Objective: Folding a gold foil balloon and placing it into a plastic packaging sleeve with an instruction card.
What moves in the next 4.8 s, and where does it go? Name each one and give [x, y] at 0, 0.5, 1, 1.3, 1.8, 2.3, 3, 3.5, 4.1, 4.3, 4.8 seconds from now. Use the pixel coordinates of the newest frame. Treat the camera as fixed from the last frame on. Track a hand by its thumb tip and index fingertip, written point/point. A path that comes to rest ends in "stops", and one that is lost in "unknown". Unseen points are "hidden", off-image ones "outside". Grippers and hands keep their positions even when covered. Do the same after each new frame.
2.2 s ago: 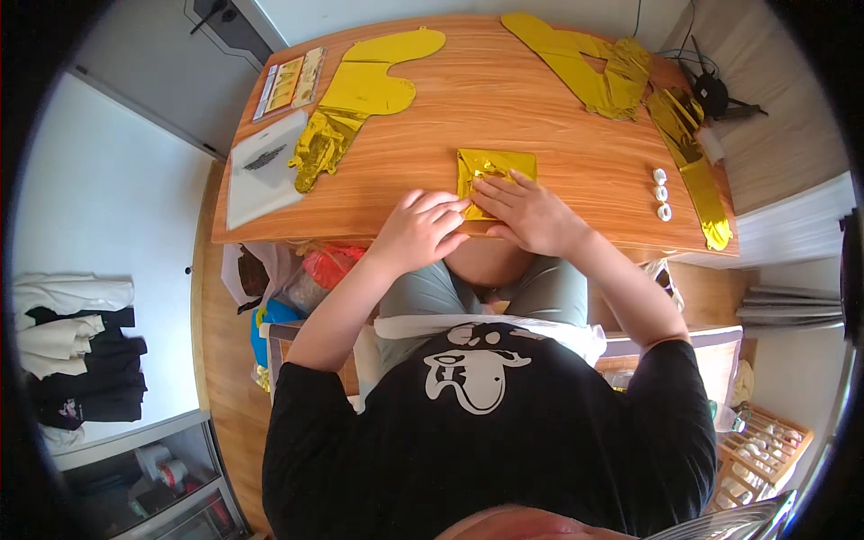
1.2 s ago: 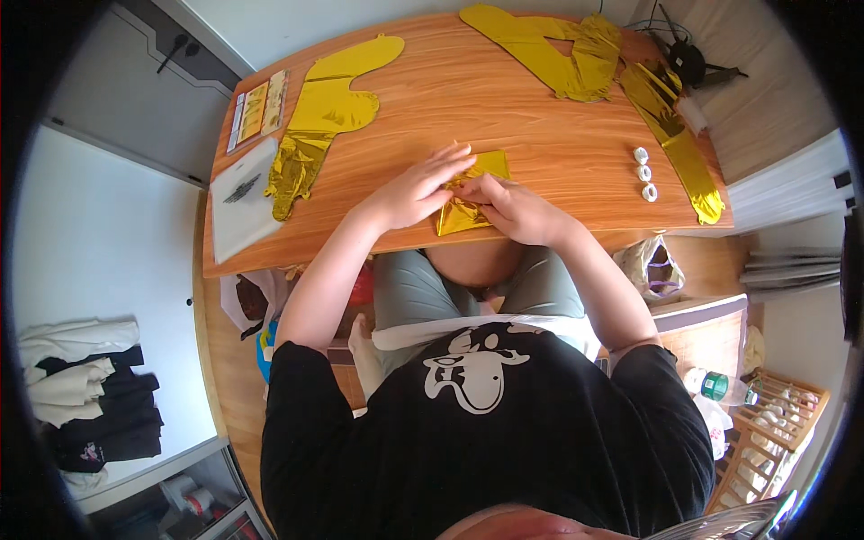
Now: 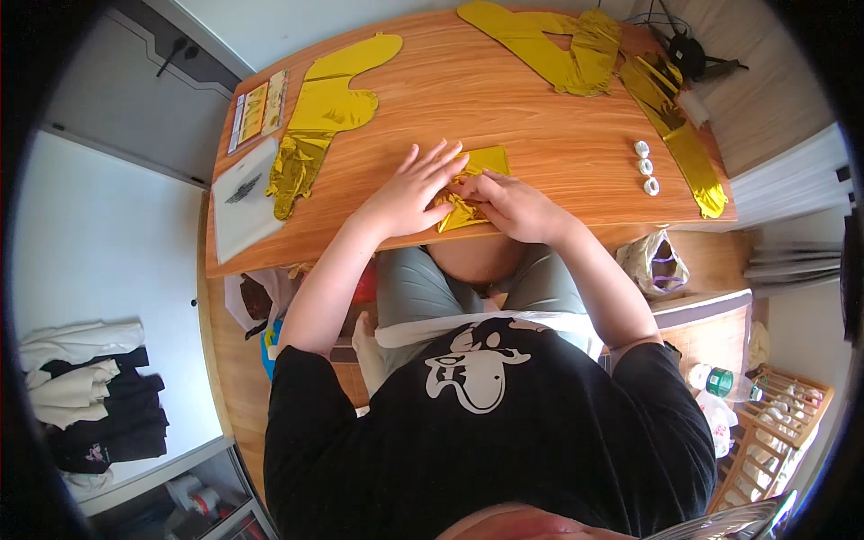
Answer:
left hand: [449, 205]/[467, 156] [456, 205]/[468, 152] [476, 214]/[484, 156] [479, 194]/[485, 153] [476, 182]/[481, 145] [478, 185]/[483, 145] [476, 187]/[489, 149] [474, 183]/[486, 142] [477, 192]/[493, 161] [480, 199]/[494, 163] [483, 208]/[495, 162]
right hand: [480, 206]/[468, 193] [475, 204]/[465, 190] [478, 188]/[476, 183] [507, 171]/[510, 159] [506, 183]/[506, 168] [497, 187]/[490, 177] [520, 195]/[526, 176] [511, 200]/[499, 177] [513, 202]/[510, 187] [523, 202]/[527, 193] [528, 202]/[533, 197]

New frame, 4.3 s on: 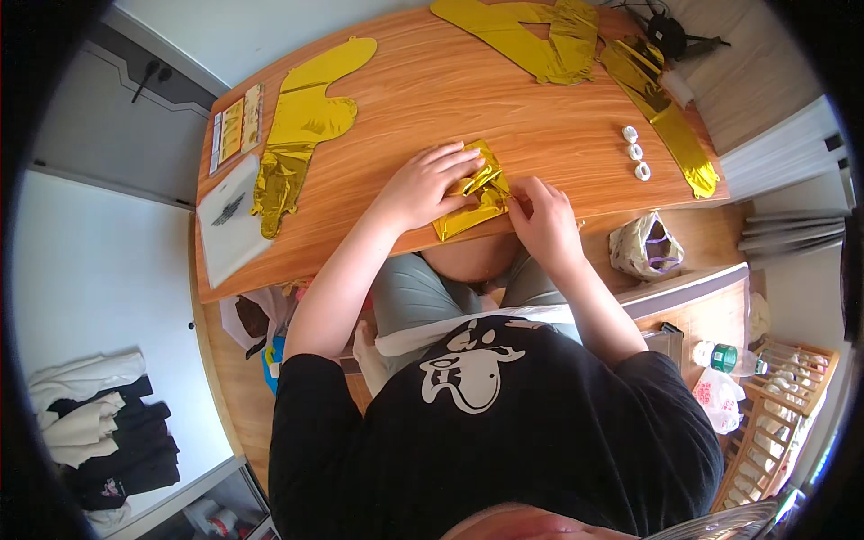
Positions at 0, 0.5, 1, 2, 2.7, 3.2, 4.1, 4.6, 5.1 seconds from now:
right hand: [514, 199]/[517, 189] [518, 198]/[524, 193] [511, 197]/[515, 188] [509, 244]/[508, 209] [495, 238]/[495, 203] [514, 161]/[507, 149] [503, 170]/[496, 160] [511, 189]/[499, 173] [494, 213]/[494, 175]

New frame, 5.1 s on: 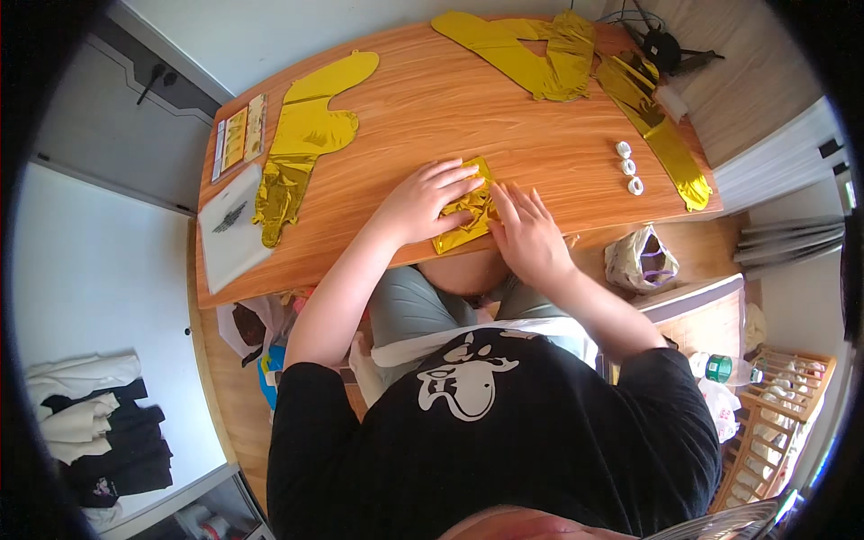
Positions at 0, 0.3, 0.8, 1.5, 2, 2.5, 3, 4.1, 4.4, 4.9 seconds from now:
folded gold foil balloon: [467, 207] [467, 206] [467, 206] [536, 255] [529, 283] [567, 279] [649, 255] [511, 166] [508, 164] [512, 175]
grey-backed instruction card: [239, 136] [239, 136] [239, 136] [239, 136] [238, 131] [478, 140] [513, 169] [502, 173] stops
left hand: [468, 215]/[480, 181] [469, 215]/[483, 180] [468, 219]/[472, 161] [269, 129]/[252, 130] [245, 132]/[240, 120] [390, 152]/[396, 134] [579, 164]/[582, 155] [481, 223]/[457, 151] [498, 187]/[483, 131] [511, 197]/[503, 147]
right hand: [490, 226]/[490, 190] [488, 231]/[491, 199] [475, 255]/[471, 211] [573, 265]/[565, 259] [573, 289]/[564, 281] [597, 280]/[597, 272] [660, 277]/[658, 272] [531, 175]/[553, 146] [524, 173]/[543, 145] [514, 175]/[519, 128]

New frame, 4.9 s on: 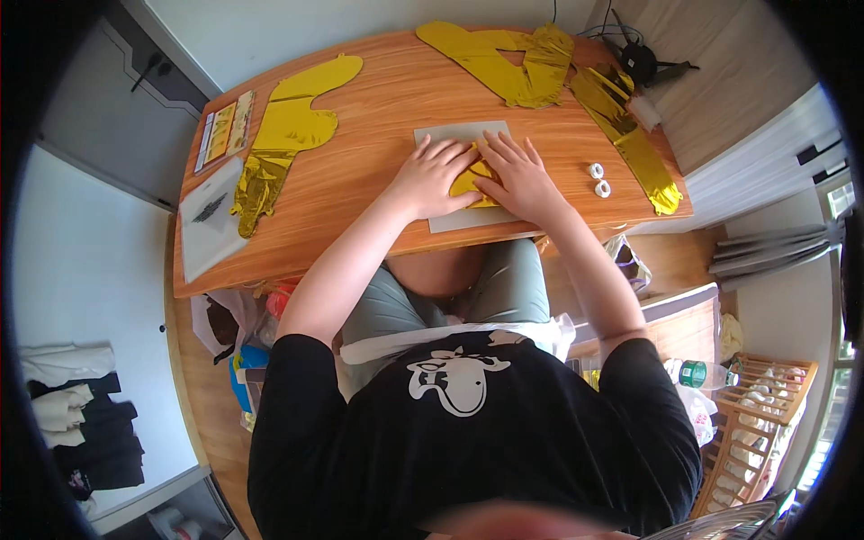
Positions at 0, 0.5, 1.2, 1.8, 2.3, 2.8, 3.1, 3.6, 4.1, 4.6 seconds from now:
left hand: [478, 199]/[472, 151] [460, 213]/[464, 156] [481, 174]/[469, 127] [489, 189]/[502, 147] [490, 187]/[502, 154] [491, 191]/[503, 156] [492, 193]/[502, 154] [491, 193]/[504, 155] [496, 204]/[502, 155] [495, 209]/[502, 155]

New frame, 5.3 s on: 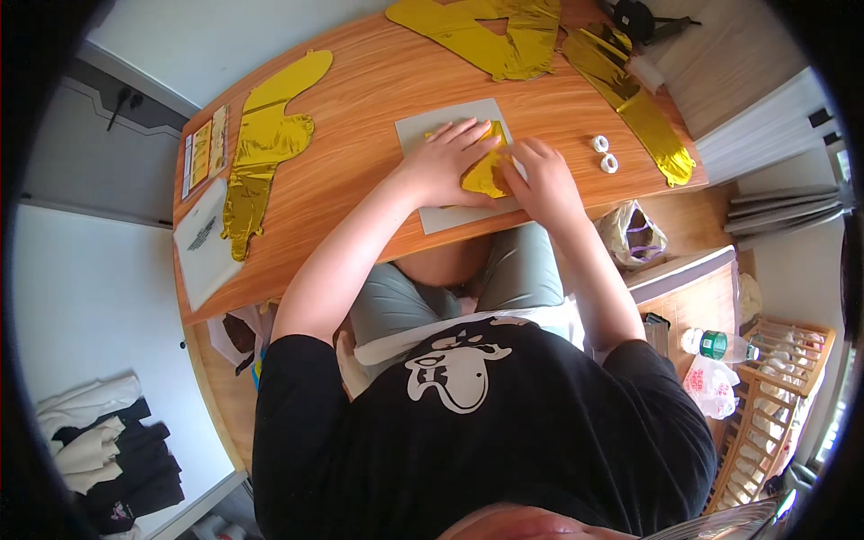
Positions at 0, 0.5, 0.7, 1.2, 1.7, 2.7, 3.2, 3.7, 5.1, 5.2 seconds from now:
clear plastic packaging sleeve: [205, 242] [205, 242] [205, 242] [205, 242] [205, 242] [205, 242] [205, 242] [205, 242] [177, 267] [225, 259]
left hand: [492, 207]/[494, 135] [489, 190]/[483, 121] [470, 189]/[456, 130] [451, 207]/[442, 132] [450, 209]/[459, 150] [430, 236]/[392, 115] [264, 299]/[252, 200] [192, 255]/[178, 260] [205, 266]/[188, 255] [247, 254]/[222, 240]
right hand: [503, 173]/[501, 155] [483, 159]/[493, 119] [482, 160]/[493, 119] [483, 166]/[495, 117] [517, 194]/[496, 118] [439, 190]/[448, 131] [437, 183]/[448, 125] [445, 174]/[449, 127] [451, 166]/[456, 122] [445, 166]/[451, 121]

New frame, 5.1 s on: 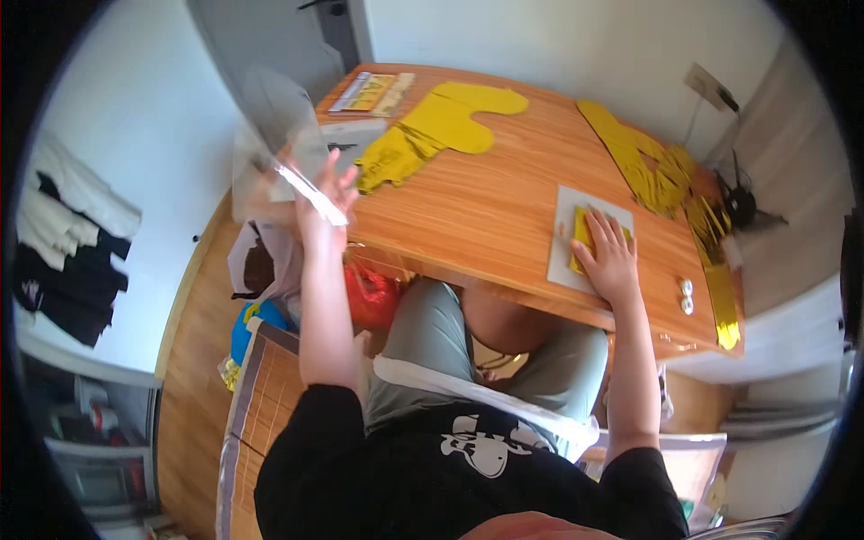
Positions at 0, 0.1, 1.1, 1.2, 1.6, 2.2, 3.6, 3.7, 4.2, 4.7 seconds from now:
folded gold foil balloon: [598, 244] [594, 241] [603, 239] [603, 239] [605, 240] [600, 234] [558, 240] [559, 241] [546, 236] [516, 235]
grey-backed instruction card: [590, 243] [586, 241] [595, 236] [596, 236] [599, 237] [593, 232] [552, 240] [553, 240] [539, 236] [510, 235]
clear plastic packaging sleeve: [283, 155] [335, 184] [474, 227] [477, 231] [492, 234] stops
left hand: [319, 173]/[307, 152] [370, 192]/[357, 164] [524, 248]/[528, 216] [529, 252]/[537, 219] [546, 259]/[548, 213] [539, 236]/[532, 203] [526, 217]/[519, 186] [525, 214]/[518, 186] [533, 231]/[529, 195] [532, 241]/[530, 205]

